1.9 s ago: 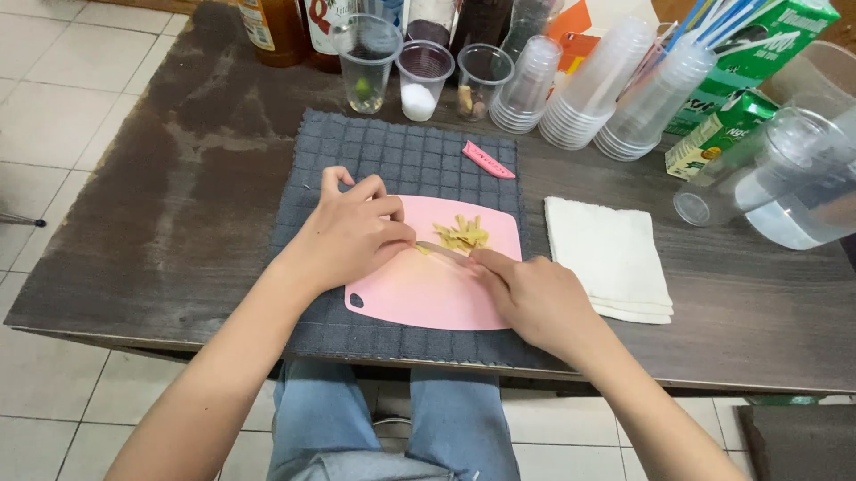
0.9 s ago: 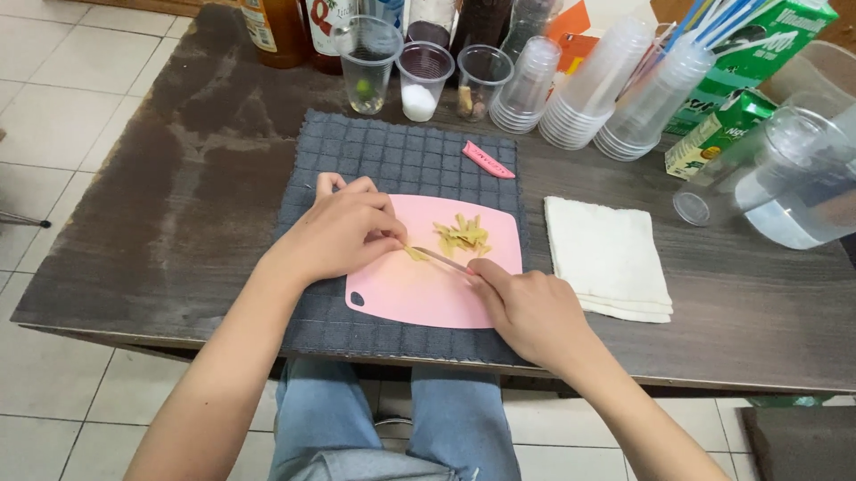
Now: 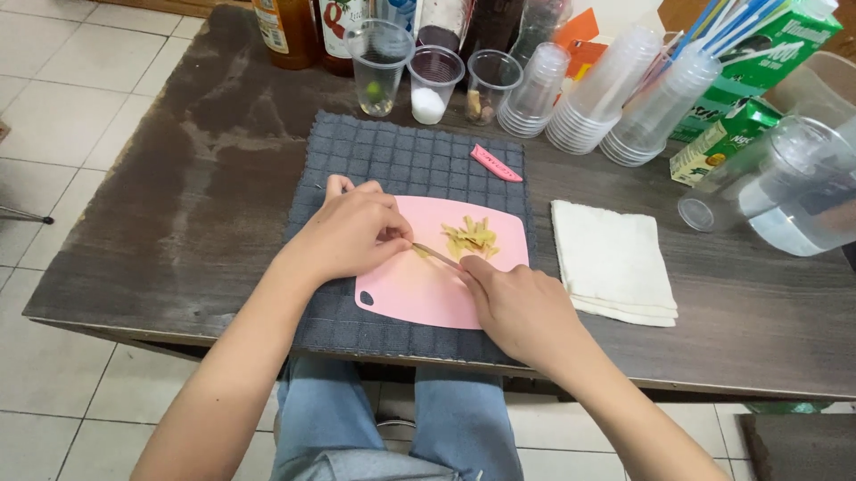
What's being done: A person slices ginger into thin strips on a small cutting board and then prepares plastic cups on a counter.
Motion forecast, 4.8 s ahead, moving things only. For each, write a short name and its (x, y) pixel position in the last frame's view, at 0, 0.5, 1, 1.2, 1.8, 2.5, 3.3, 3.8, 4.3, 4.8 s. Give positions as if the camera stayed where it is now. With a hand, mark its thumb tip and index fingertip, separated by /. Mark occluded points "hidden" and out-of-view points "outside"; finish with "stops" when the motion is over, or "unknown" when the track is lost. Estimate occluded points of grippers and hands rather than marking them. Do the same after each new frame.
pink-handled paring knife: (453, 266) (483, 282) (472, 263) (460, 272) (455, 280) (457, 272) (457, 271) (468, 271) (460, 257) (450, 261)
left hand: (406, 248)/(406, 244) (404, 246)/(408, 243) (405, 250)/(408, 247) (404, 253)/(405, 250) (398, 257)/(396, 257) (396, 261)/(396, 262) (397, 268)/(398, 267) (403, 241)/(426, 224) (402, 248)/(407, 234) (403, 247)/(404, 240)
right hand: (472, 278)/(467, 271) (507, 294)/(498, 288) (491, 276)/(484, 270) (479, 283)/(474, 280) (478, 291)/(467, 284) (477, 280)/(471, 278) (480, 279)/(471, 278) (491, 283)/(481, 277) (481, 273)/(475, 261) (462, 276)/(460, 266)

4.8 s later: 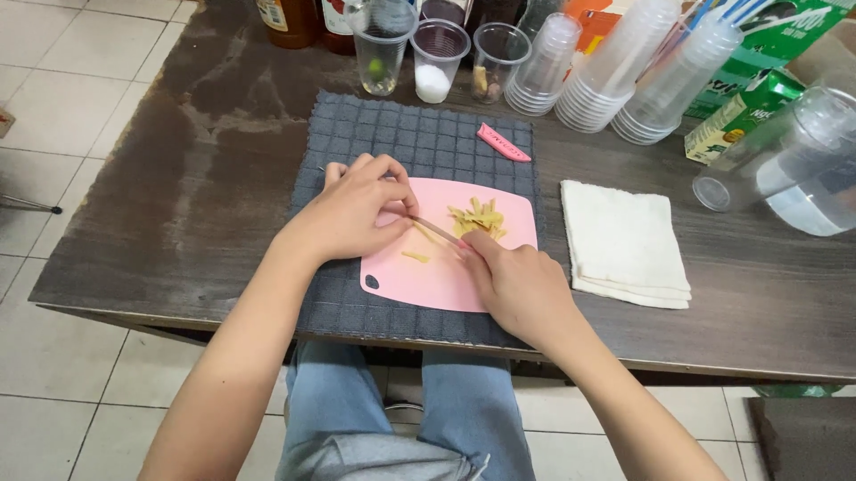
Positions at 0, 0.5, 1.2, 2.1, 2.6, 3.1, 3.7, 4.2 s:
pink-handled paring knife: (456, 242) (458, 242) (466, 242) (457, 239) (457, 232) (459, 235) (463, 247) (488, 265)
right hand: (468, 257)/(467, 247) (472, 257)/(469, 246) (486, 259)/(482, 246) (476, 253)/(471, 247) (474, 234)/(473, 229) (478, 248)/(472, 236) (483, 256)/(476, 251) (510, 274)/(503, 277)

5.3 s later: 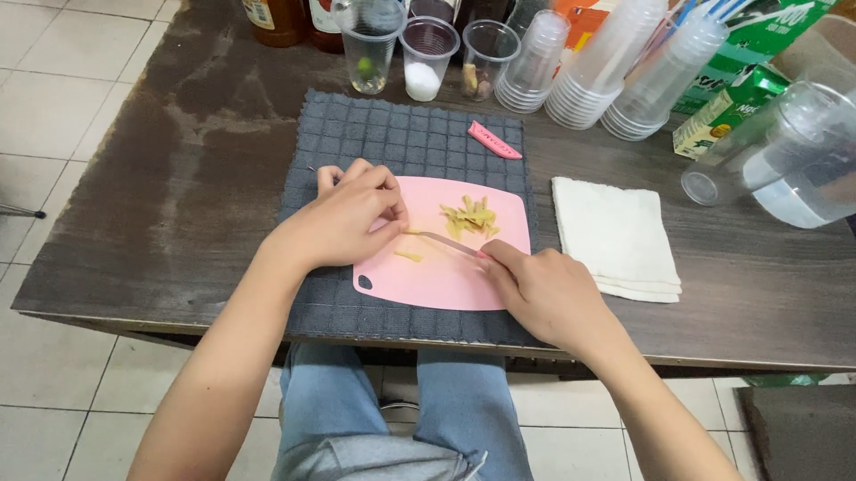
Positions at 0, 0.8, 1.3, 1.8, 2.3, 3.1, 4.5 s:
pink-handled paring knife: (472, 251) (462, 246) (454, 249) (456, 256) (474, 243) (457, 254) (443, 256)
left hand: (400, 231)/(395, 232) (395, 231)/(390, 229) (396, 227)/(394, 228) (384, 199)/(381, 200) (399, 233)/(392, 226) (385, 223)/(389, 219) (405, 271)/(405, 258)
right hand: (494, 260)/(487, 261) (483, 258)/(479, 254) (473, 261)/(469, 256) (475, 266)/(468, 259) (492, 256)/(488, 251) (473, 268)/(468, 263) (460, 270)/(469, 274)

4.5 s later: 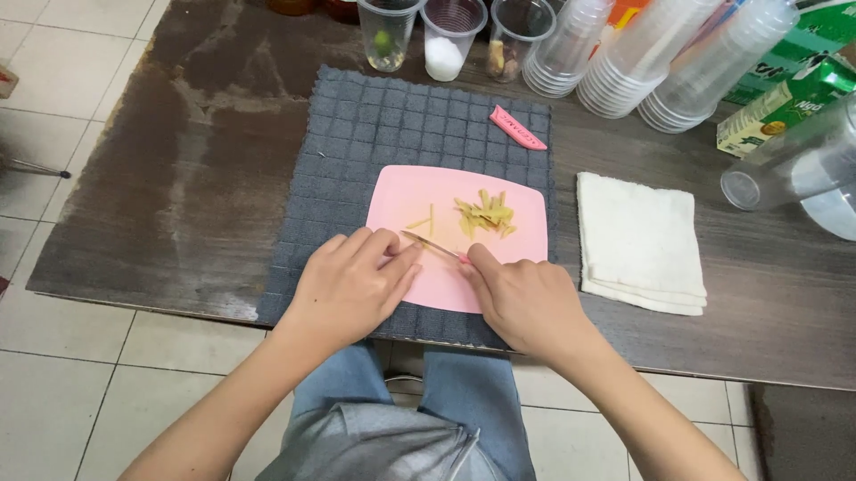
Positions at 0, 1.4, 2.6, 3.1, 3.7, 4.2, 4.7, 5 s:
pink-handled paring knife: (455, 255) (458, 252) (456, 251) (456, 253) (491, 268) (484, 259) stops
right hand: (471, 273)/(481, 275) (471, 268)/(482, 271) (471, 268)/(482, 270) (469, 269)/(477, 270) (506, 284)/(512, 289) (494, 271)/(503, 278) stops

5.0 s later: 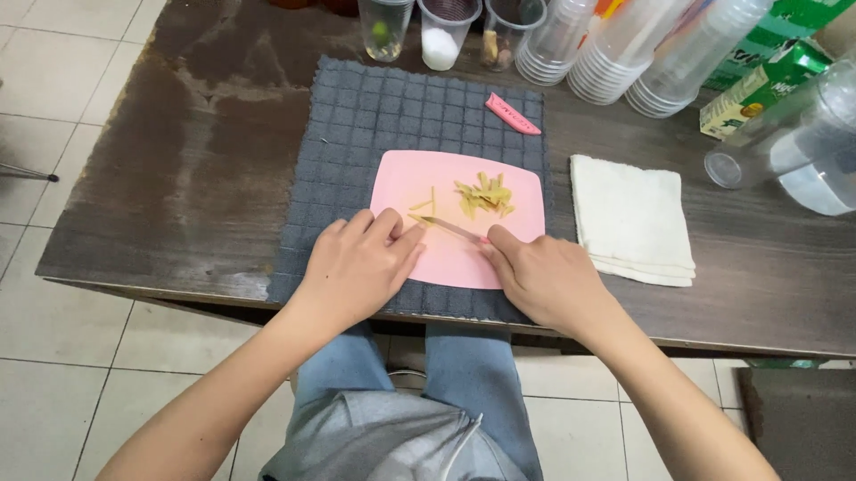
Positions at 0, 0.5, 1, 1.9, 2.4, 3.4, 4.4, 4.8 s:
pink-handled paring knife: (476, 238) (484, 232) (464, 236) (460, 238) (468, 248) (486, 227) (550, 186) (555, 187)
left hand: (416, 249)/(419, 234) (416, 249)/(418, 236) (415, 249)/(417, 236) (417, 251)/(417, 236) (415, 252)/(416, 234) (416, 251)/(417, 234) (419, 134)/(427, 132) (445, 162)/(441, 158)
right hand: (489, 250)/(497, 257) (498, 243)/(506, 252) (475, 252)/(486, 254) (472, 250)/(477, 256) (482, 259)/(489, 269) (493, 240)/(508, 254) (551, 200)/(562, 197) (584, 158)/(590, 136)

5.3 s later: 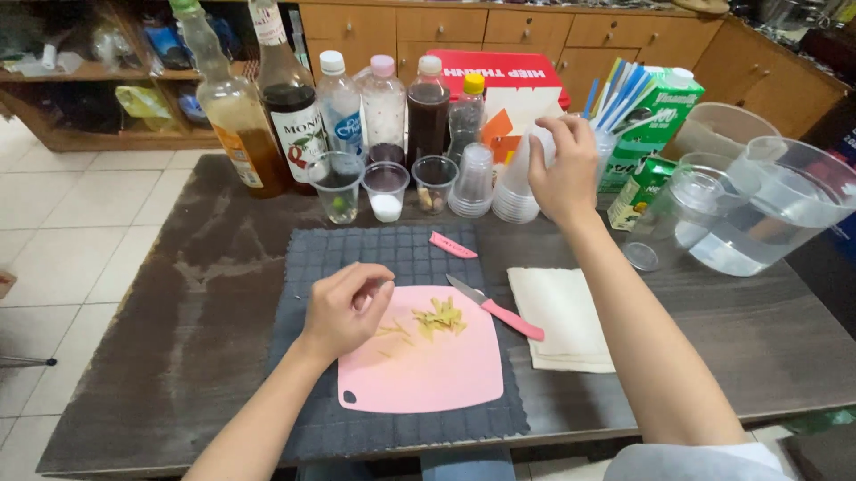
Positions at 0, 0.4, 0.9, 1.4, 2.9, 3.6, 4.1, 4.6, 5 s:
tall clear plastic cup: (530, 160) (522, 156) (533, 150) (552, 99) (371, 266) (326, 269) (310, 271) (306, 262) (304, 269)
folded white cloth: (559, 318) (559, 318) (559, 318) (559, 318) (570, 314) (394, 287) (282, 262) (309, 261) (299, 299)
left hand: (391, 282)/(393, 278) (388, 282)/(390, 277) (390, 280)/(392, 280) (382, 278)/(387, 277) (352, 261)/(356, 225) (291, 245)/(300, 214) (276, 237)/(324, 223) (305, 242)/(309, 228) (294, 263)/(296, 211)
right hand: (537, 135)/(538, 123) (482, 164)/(475, 144) (527, 135)/(545, 109) (550, 81)/(571, 57) (586, 293)/(595, 292) (404, 273)/(393, 273) (242, 381)/(281, 288) (260, 375)/(286, 282) (365, 271)/(298, 249)

